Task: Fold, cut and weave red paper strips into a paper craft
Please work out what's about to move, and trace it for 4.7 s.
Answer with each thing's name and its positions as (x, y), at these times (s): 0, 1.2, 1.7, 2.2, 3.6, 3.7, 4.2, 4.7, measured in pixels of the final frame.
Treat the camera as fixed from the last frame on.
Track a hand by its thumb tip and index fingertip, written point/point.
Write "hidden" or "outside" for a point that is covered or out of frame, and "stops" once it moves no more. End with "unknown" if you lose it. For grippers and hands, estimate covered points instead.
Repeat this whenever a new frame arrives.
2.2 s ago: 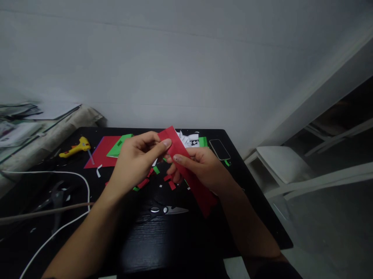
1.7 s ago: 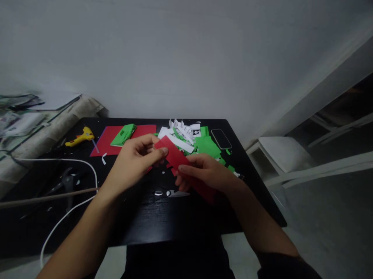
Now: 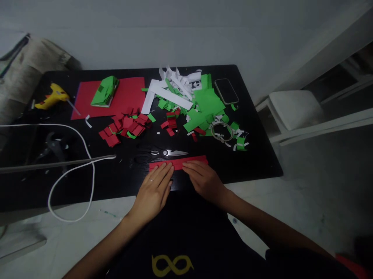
red paper strip: (178, 164) (180, 168) (180, 169) (180, 179) (181, 184) stops
left hand: (169, 182)/(175, 169) (169, 179)/(178, 174) (173, 180)/(177, 175) (173, 192)/(178, 187) (169, 195)/(176, 191) stops
right hand: (192, 172)/(181, 169) (189, 175)/(183, 176) (188, 180)/(182, 175) (191, 191)/(184, 186) (202, 189)/(195, 188) (202, 189)/(195, 188) (201, 190)/(193, 186) (204, 189)/(195, 183)

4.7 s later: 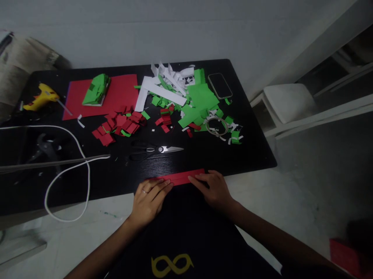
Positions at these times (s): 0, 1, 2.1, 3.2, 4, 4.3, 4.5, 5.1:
red paper strip: (177, 178) (176, 178) (174, 173) (172, 172) (176, 170) (176, 182) (174, 186) (172, 183)
left hand: (164, 190)/(173, 185) (166, 189)/(173, 184) (148, 188)/(152, 173) (142, 190)/(147, 173) (165, 190)/(171, 178) (157, 194)/(166, 188) (152, 193)/(162, 190) (158, 194)/(166, 185)
right hand: (199, 183)/(190, 177) (188, 192)/(181, 178) (188, 187)/(182, 172) (182, 190)/(176, 173) (181, 192)/(174, 177) (192, 191)/(183, 188) (197, 187)/(185, 186) (183, 193)/(178, 186)

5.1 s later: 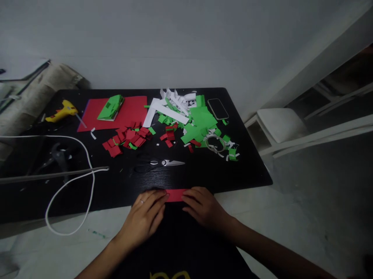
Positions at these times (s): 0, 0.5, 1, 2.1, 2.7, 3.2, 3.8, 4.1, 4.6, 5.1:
red paper strip: (175, 195) (176, 192) (177, 192) (155, 70) (157, 71) (163, 73) (163, 88) (163, 92) stops
left hand: (161, 205)/(169, 196) (164, 196)/(167, 195) (167, 200)/(167, 197) (166, 77)/(165, 79) (172, 79)/(167, 73) (168, 74)/(166, 61) (175, 85)/(173, 57) (177, 84)/(174, 56) (175, 83)/(175, 57) (174, 82)/(177, 51)
right hand: (185, 205)/(181, 198) (189, 191)/(187, 193) (192, 191)/(188, 192) (181, 27)/(186, 10) (171, 55)/(185, 33) (178, 45)/(184, 44) (179, 47)/(188, 37) (179, 52)/(186, 39) (181, 50)/(185, 35) (182, 49)/(188, 31)

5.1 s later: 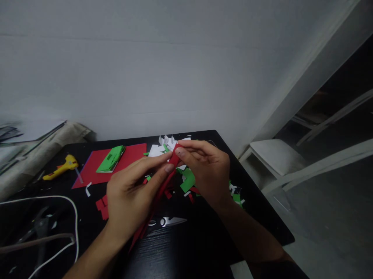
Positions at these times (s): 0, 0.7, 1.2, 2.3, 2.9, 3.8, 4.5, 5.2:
red paper strip: (161, 190) (162, 188) (163, 188) (165, 189) (171, 192) (177, 175) (167, 177) (165, 168)
left hand: (171, 168)/(172, 153) (171, 166)/(172, 155) (172, 169)/(175, 156) (173, 164)/(170, 160) (172, 163)/(171, 164) (160, 156)/(158, 162) (151, 159)/(152, 161) (149, 164)/(148, 165)
right hand: (176, 151)/(179, 142) (178, 147)/(178, 144) (183, 147)/(182, 140) (175, 150)/(176, 157) (172, 154)/(172, 158) (161, 159)/(166, 166) (156, 173)/(156, 183) (176, 172)/(177, 176)

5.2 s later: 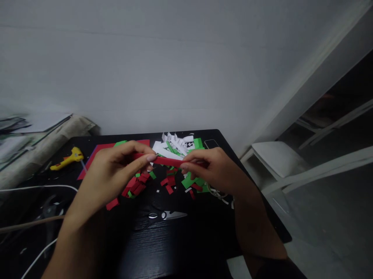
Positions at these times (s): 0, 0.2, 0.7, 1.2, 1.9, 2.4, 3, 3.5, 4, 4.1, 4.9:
red paper strip: (170, 162) (172, 162) (172, 170) (170, 163) (165, 164) (165, 166) (160, 197) (156, 197) (157, 193) (157, 193) (160, 189)
left hand: (155, 157)/(154, 158) (157, 158)/(155, 160) (175, 170)/(176, 172) (166, 163)/(167, 162) (168, 164)/(170, 166) (168, 159)/(170, 162) (169, 164)/(167, 172) (167, 164)/(168, 171) (167, 163)/(168, 169) (167, 164)/(168, 169) (168, 161)/(167, 166)
right hand: (180, 166)/(181, 170) (181, 164)/(184, 169) (172, 175)/(176, 178) (183, 159)/(182, 159) (178, 154)/(184, 147) (176, 155)/(185, 146) (170, 165)/(173, 159) (170, 175)/(172, 162) (171, 177)/(174, 163) (170, 176)/(173, 163) (171, 171)/(172, 161)

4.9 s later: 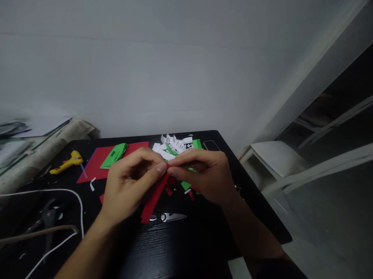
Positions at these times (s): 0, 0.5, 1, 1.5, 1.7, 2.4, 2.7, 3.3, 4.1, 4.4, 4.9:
red paper strip: (157, 191) (158, 182) (166, 174) (171, 170) (173, 169) (173, 167) (174, 166) (175, 163) (177, 163) (177, 162) (176, 160)
left hand: (165, 163)/(164, 168) (168, 162)/(167, 161) (170, 165)/(171, 164) (171, 165)/(172, 164) (171, 165)/(173, 165) (171, 165)/(173, 164) (172, 165)/(173, 166) (172, 165)/(173, 165) (172, 166)/(173, 166) (171, 164)/(173, 164) (173, 161)/(175, 162)
right hand: (167, 173)/(168, 163) (173, 161)/(177, 152) (173, 158)/(176, 157) (174, 156)/(176, 158) (174, 156)/(177, 158) (174, 156)/(178, 158) (176, 151)/(179, 155) (171, 163)/(178, 164) (180, 153)/(185, 155) (178, 152)/(183, 150) (176, 154)/(180, 148)

